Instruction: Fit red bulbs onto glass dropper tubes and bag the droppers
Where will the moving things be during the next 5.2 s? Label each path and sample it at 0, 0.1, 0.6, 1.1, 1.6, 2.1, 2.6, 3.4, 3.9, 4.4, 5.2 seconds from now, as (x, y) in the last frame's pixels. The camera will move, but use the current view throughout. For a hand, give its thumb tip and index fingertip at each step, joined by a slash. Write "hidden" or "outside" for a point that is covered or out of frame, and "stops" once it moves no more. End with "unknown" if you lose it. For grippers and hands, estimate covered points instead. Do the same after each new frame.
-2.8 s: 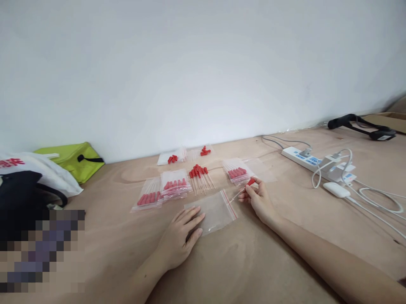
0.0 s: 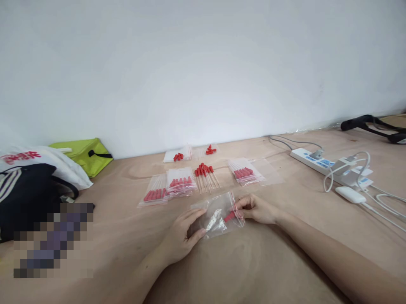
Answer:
glass dropper with red bulb: hidden hidden hidden (223, 172) (244, 191) (227, 206) (218, 216) (214, 213) (214, 216) stops
glass dropper with red bulb: hidden hidden hidden hidden hidden hidden hidden hidden hidden (211, 172) (243, 191)
right hand: (234, 215)/(231, 217) (232, 218)/(232, 220) (225, 179)/(227, 177) (222, 170)/(223, 158) (244, 183)/(251, 177) (234, 203)/(236, 200) (229, 214)/(224, 215) (229, 216)/(228, 212) (210, 177)/(210, 172) (211, 172)/(211, 163) (245, 182)/(250, 181)

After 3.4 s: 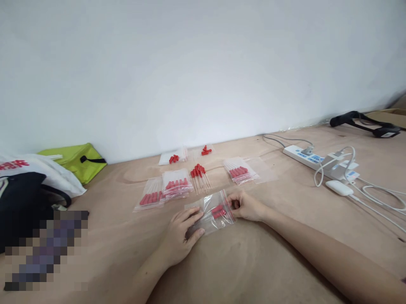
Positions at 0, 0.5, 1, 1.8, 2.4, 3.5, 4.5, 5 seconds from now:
glass dropper with red bulb: hidden hidden (206, 173) (238, 191) (227, 200) (210, 213) stops
right hand: (225, 216)/(225, 212) (206, 178)/(206, 173) (207, 173)/(207, 164) (240, 182)/(245, 180) (234, 192)/(237, 191) (230, 207)/(221, 210) (206, 178)/(202, 174) (238, 181)/(244, 166)

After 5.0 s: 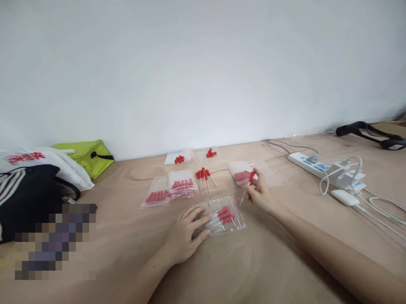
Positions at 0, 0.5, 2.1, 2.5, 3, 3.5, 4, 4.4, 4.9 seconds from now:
glass dropper with red bulb: (247, 187) (243, 192) (216, 213) (215, 212) (216, 212) (216, 212) (216, 212) (216, 212) hidden
glass dropper with red bulb: (211, 179) (211, 179) (211, 179) (211, 179) (211, 179) (225, 174) (249, 190) (246, 192) (231, 203)
left hand: (207, 231)/(213, 217) (207, 231)/(213, 217) (206, 231)/(213, 216) (206, 231)/(214, 215) (207, 233)/(212, 215) (207, 234)/(211, 216) (207, 232)/(212, 215) (206, 231)/(209, 207) (206, 231)/(208, 207)
right hand: (243, 184)/(250, 169) (245, 186)/(248, 185) (228, 205)/(227, 209) (227, 206)/(236, 215) (224, 186)/(222, 185) (224, 181)/(223, 165) (247, 186)/(254, 177) (250, 188)/(252, 188) (235, 199)/(235, 201)

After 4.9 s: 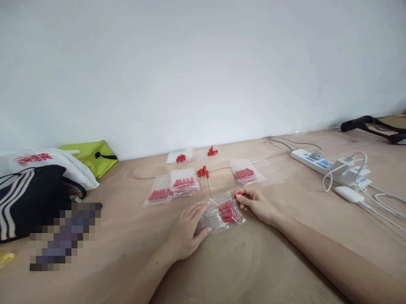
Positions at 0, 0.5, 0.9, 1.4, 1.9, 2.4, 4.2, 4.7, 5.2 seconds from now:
clear zip bag: (220, 213) (220, 213) (222, 215) (239, 188) (230, 178) stops
clear zip bag: (270, 172) (270, 172) (270, 172) (270, 172) (270, 172) (265, 170) (204, 212) (204, 211) (202, 208)
glass dropper with red bulb: (231, 200) (218, 209) hidden hidden hidden hidden hidden hidden hidden
glass dropper with red bulb: hidden hidden hidden hidden hidden hidden (227, 179) (241, 188) (229, 194)
left hand: (207, 228)/(209, 204) (208, 228)/(210, 205) (209, 230)/(213, 206) (207, 227)/(209, 202) (207, 228)/(209, 204) (207, 229)/(211, 208) (206, 224)/(209, 213) (206, 224)/(210, 211) (205, 224)/(206, 201)
right hand: (236, 196)/(236, 199) (228, 199)/(226, 202) (230, 193)/(233, 203) (254, 177)/(256, 184) (244, 174)/(250, 172) (272, 171)/(274, 176) (224, 176)/(226, 162) (241, 184)/(249, 178) (236, 190)/(238, 187)

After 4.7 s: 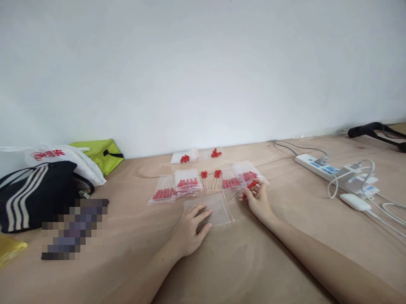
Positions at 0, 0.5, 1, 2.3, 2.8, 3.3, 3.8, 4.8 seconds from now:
glass dropper with red bulb: (244, 191) (233, 195) (222, 211) (215, 215) stops
glass dropper with red bulb: hidden hidden hidden (224, 177) (221, 180) (251, 187) (228, 202) (213, 212)
left hand: (209, 224)/(213, 212) (207, 224)/(209, 202) (209, 224)/(211, 206) (206, 225)/(209, 219) (207, 225)/(210, 217) (207, 224)/(211, 215) (206, 223)/(210, 206) (206, 226)/(211, 214)
right hand: (244, 186)/(252, 181) (239, 192)/(242, 190) (232, 209)/(234, 208) (225, 178)/(224, 177) (222, 170)/(222, 167) (256, 179)/(260, 177) (232, 199)/(239, 198) (215, 175)/(217, 174)

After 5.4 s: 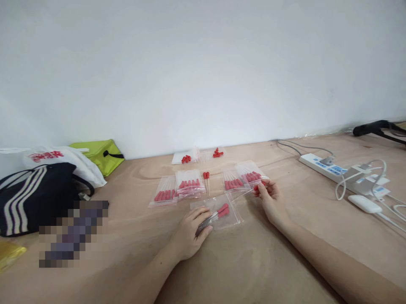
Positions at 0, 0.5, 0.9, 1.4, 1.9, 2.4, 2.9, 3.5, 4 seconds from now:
glass dropper with red bulb: (251, 190) (241, 194) (230, 204) (215, 213) stops
glass dropper with red bulb: (208, 182) (208, 182) (208, 182) (208, 182) (228, 185) (254, 189) (248, 191) (237, 197) (227, 207)
left hand: (209, 227)/(215, 216) (210, 227)/(215, 217) (209, 226)/(212, 210) (210, 227)/(213, 212) (210, 230)/(217, 217) (209, 228)/(216, 215) (206, 222)/(213, 211) (209, 226)/(213, 208) (209, 226)/(212, 205)
right hand: (261, 185)/(262, 183) (252, 188)/(254, 186) (242, 197)/(241, 195) (236, 205)/(230, 193) unknown

